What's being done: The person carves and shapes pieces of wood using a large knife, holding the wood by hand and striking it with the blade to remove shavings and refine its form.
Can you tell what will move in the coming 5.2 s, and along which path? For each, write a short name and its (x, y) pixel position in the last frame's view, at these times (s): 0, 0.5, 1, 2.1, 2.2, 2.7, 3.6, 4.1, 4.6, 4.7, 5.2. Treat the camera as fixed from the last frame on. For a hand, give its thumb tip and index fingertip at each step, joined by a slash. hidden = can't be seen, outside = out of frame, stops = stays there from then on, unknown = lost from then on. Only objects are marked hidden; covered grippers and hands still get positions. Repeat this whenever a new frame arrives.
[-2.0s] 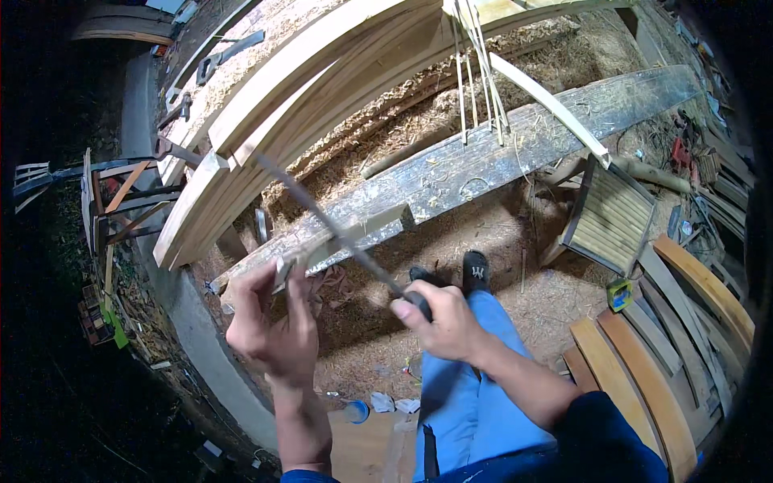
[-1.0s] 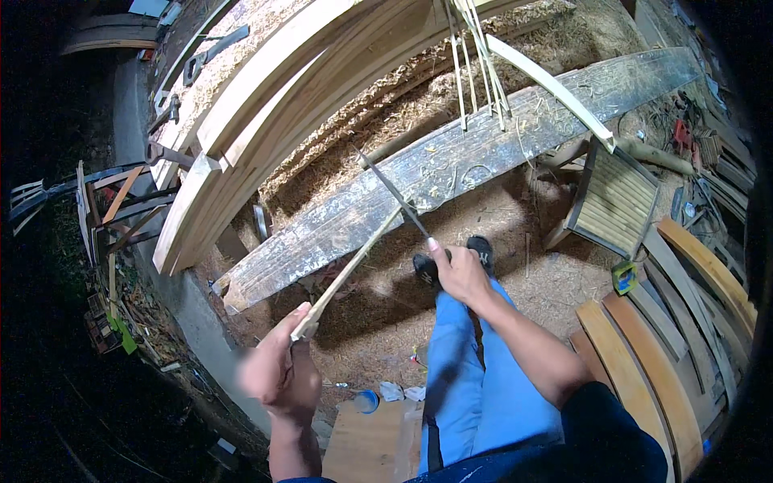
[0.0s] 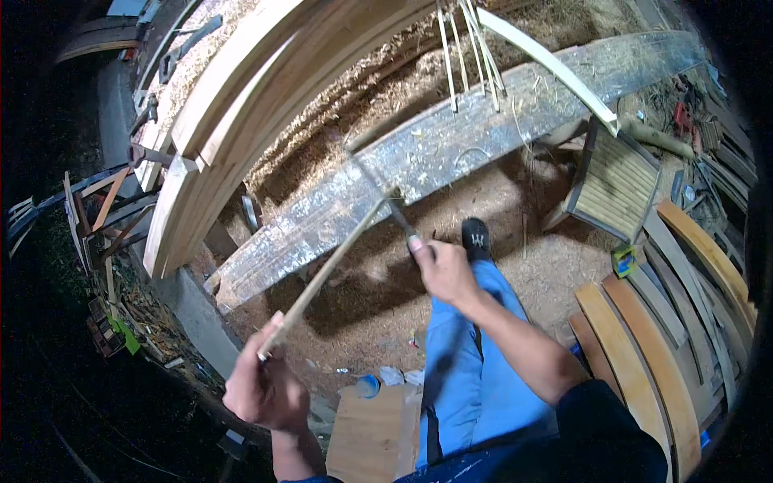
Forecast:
large knife with black handle: (389, 202) (393, 194) (395, 189) (346, 231) (297, 278) (382, 224) (256, 333) (316, 271) (302, 297) (321, 260) (355, 273)
flat bamboo strip: (329, 268) (323, 268) (326, 268) (313, 277) (314, 278) (327, 289) (322, 282) (329, 289) (334, 287) (323, 285) (335, 291)
left hand: (269, 339)/(264, 325) (267, 333)/(260, 321) (271, 334)/(261, 324) (263, 339)/(255, 330) (263, 340)/(254, 330) (286, 343)/(276, 333) (278, 347)/(272, 329) (282, 344)/(283, 332) (285, 340)/(282, 329) (284, 337)/(279, 326) (295, 338)/(291, 328)
right hand: (408, 244)/(418, 265) (412, 236)/(425, 255) (414, 232)/(427, 257) (386, 269)/(412, 282) (363, 321)/(392, 318) (408, 278)/(424, 296) (340, 381)/(380, 367) (372, 334)/(402, 334) (374, 335)/(400, 335) (379, 321)/(404, 326) (398, 307)/(413, 310)

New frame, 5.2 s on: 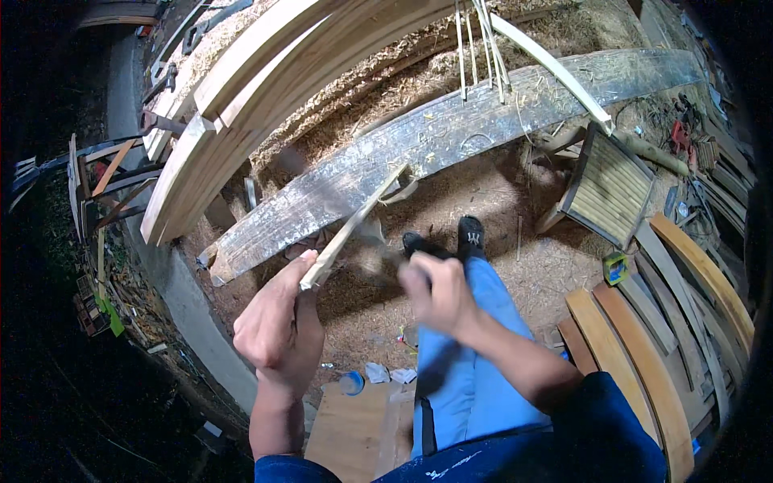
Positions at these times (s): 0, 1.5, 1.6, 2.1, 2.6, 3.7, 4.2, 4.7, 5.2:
large knife with black handle: (362, 229) (382, 167) (346, 180) (385, 175) (348, 183) (368, 179) (398, 171) (392, 178) (366, 179)
flat bamboo strip: (350, 226) (352, 163) (352, 169) (369, 160) (345, 179) (328, 194) stops
left hand: (303, 274)/(303, 258) (234, 171)/(279, 175) (224, 230)/(291, 197) (244, 199)/(300, 192) (217, 226)/(261, 224) (204, 244)/(242, 243) (213, 253)/(253, 246) (205, 244)/(246, 237) (204, 243)/(247, 237)
right hand: (404, 261)/(415, 273) (406, 226)/(404, 190) (385, 242)/(378, 202) (405, 214)/(401, 195) (393, 228)/(385, 201) (396, 232)/(397, 216) (409, 216)/(409, 213) (404, 217)/(410, 230) (394, 215)/(404, 230)

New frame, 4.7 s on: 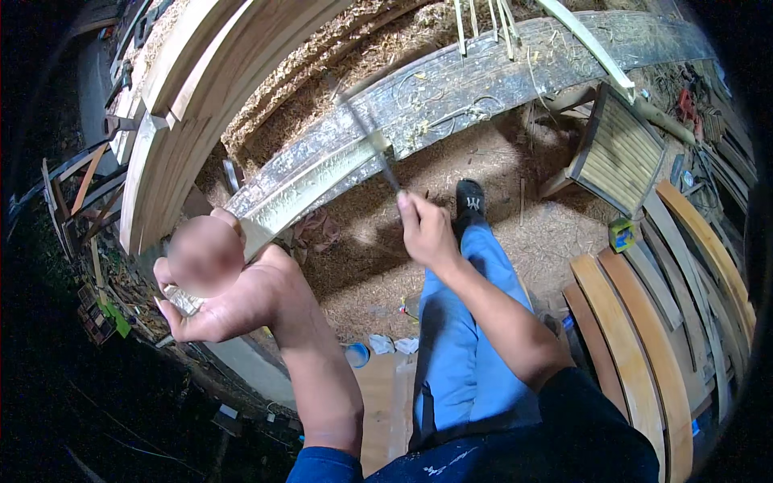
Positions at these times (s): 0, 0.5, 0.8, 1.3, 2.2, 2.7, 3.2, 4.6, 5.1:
large knife with black handle: (379, 153) (347, 158) (377, 146) (383, 140) (542, 122) hidden hidden hidden hidden
flat bamboo strip: (290, 203) (291, 200) (296, 198) (308, 194) (261, 264) outside hidden hidden hidden
left hand: (153, 305)/(198, 280) (151, 305)/(199, 280) (153, 298)/(198, 282) (152, 308)/(202, 281) (167, 364)/(186, 371) (139, 451)/(155, 462) (110, 464)/(103, 455) unknown
right hand: (397, 200)/(405, 214) (385, 200)/(398, 214) (392, 190)/(404, 207) (402, 191)/(413, 206) (500, 206)/(508, 221) unknown

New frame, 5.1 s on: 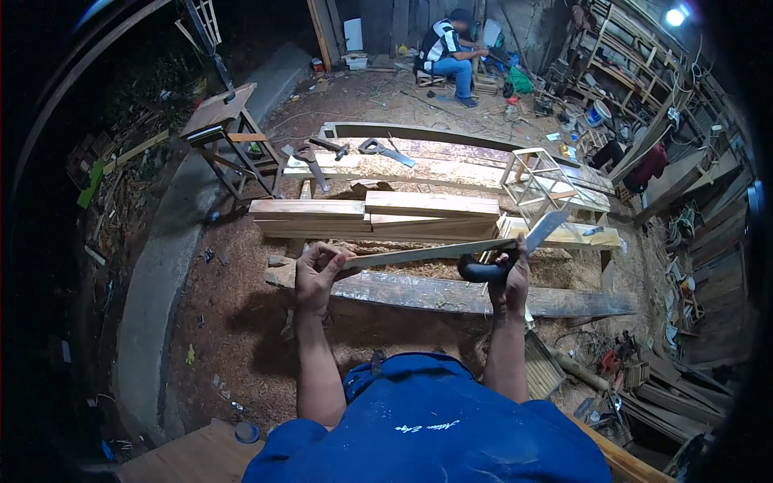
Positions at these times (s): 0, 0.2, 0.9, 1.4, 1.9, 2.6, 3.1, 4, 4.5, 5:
large knife with black handle: (529, 242) (528, 239) (442, 274) (438, 274) (518, 223) (448, 274) (474, 248) (484, 254) (448, 278) (450, 271)
flat bamboo strip: (423, 254) (430, 264) (441, 275) (445, 278) (454, 299) (449, 276) (444, 274) stops
left hand: (337, 253)/(340, 251) (360, 283)/(362, 278) (407, 321)/(416, 306) (412, 334)/(418, 312) (403, 350)/(416, 334) (411, 337)/(417, 314) (410, 331)/(416, 308) (413, 305)/(426, 301) (423, 303)/(430, 319) (433, 318)/(436, 296)
right hand: (521, 239)/(513, 236) (517, 242)/(507, 236) (458, 324)/(462, 293) (469, 318)/(460, 291) (528, 268)/(525, 246) (485, 308)/(477, 284) (485, 296)/(481, 270) (497, 298)/(497, 270) (477, 314)/(473, 290) (475, 313)/(470, 287)

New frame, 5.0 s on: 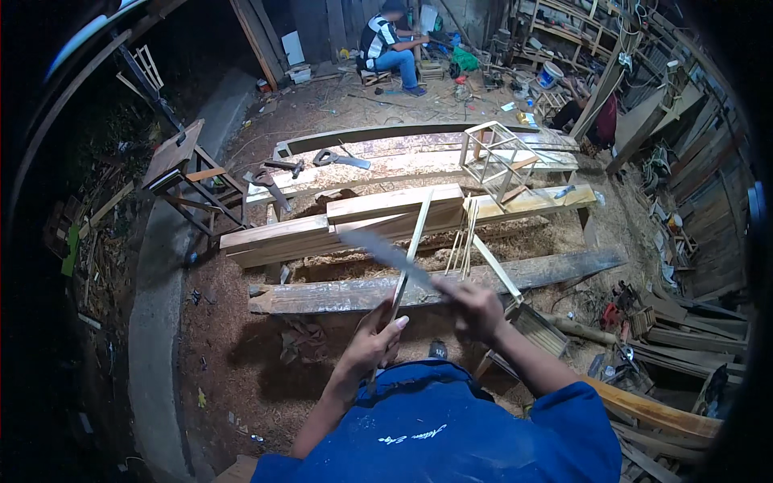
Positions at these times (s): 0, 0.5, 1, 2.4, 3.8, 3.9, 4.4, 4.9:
large knife with black handle: (411, 269) (433, 251) (435, 256) (401, 276) (449, 253) (457, 253) (472, 249) (479, 239)
flat bamboo strip: (406, 268) (414, 273) (414, 277) (404, 279) (354, 274) (360, 276) (361, 283) (422, 303)
left hand: (402, 321)/(403, 297) (399, 330)/(399, 297) (394, 337)/(396, 306) (379, 315)/(386, 338) (373, 269)/(382, 274) (373, 272)/(375, 274) (312, 279)/(263, 288) (393, 324)/(390, 317)
right hand: (446, 306)/(433, 282) (463, 284)/(451, 261) (475, 274)/(462, 256) (448, 292)/(433, 271) (428, 288)/(431, 288) (433, 283)/(435, 286) (449, 279)/(451, 285) (456, 275)/(456, 283)

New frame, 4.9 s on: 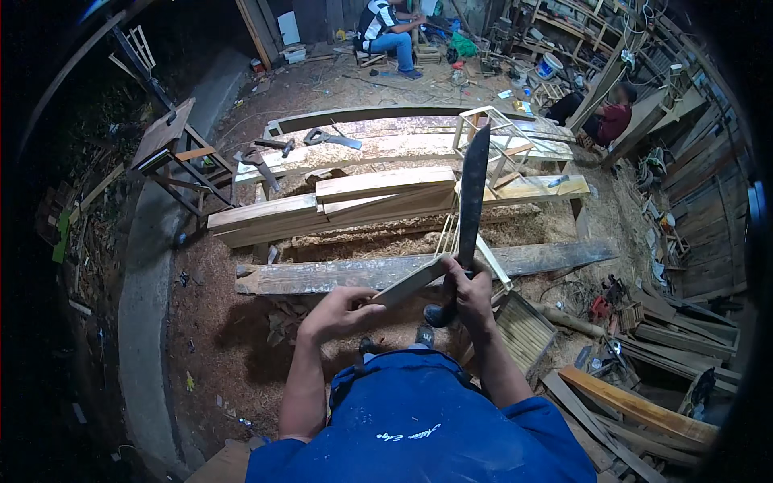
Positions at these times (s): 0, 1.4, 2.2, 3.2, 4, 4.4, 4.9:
large knife with black handle: (469, 221) (410, 245) (469, 203) (392, 269) (414, 244) (420, 243) (400, 263)
flat bamboo strip: (408, 285) (396, 278) (388, 285) (391, 289) (394, 288) (397, 286) (382, 299)
left hand: (378, 306)/(375, 299) (390, 292)/(393, 278) (380, 294)/(390, 281) (396, 303)/(397, 274) (402, 303)/(400, 276) (401, 305)/(397, 282) (385, 317)/(382, 288)
right hand: (444, 257)/(444, 266) (434, 280)/(428, 257) (486, 246)/(485, 226) (429, 294)/(423, 271) (445, 272)/(440, 246) (450, 272)/(446, 245) (420, 305)/(427, 299)

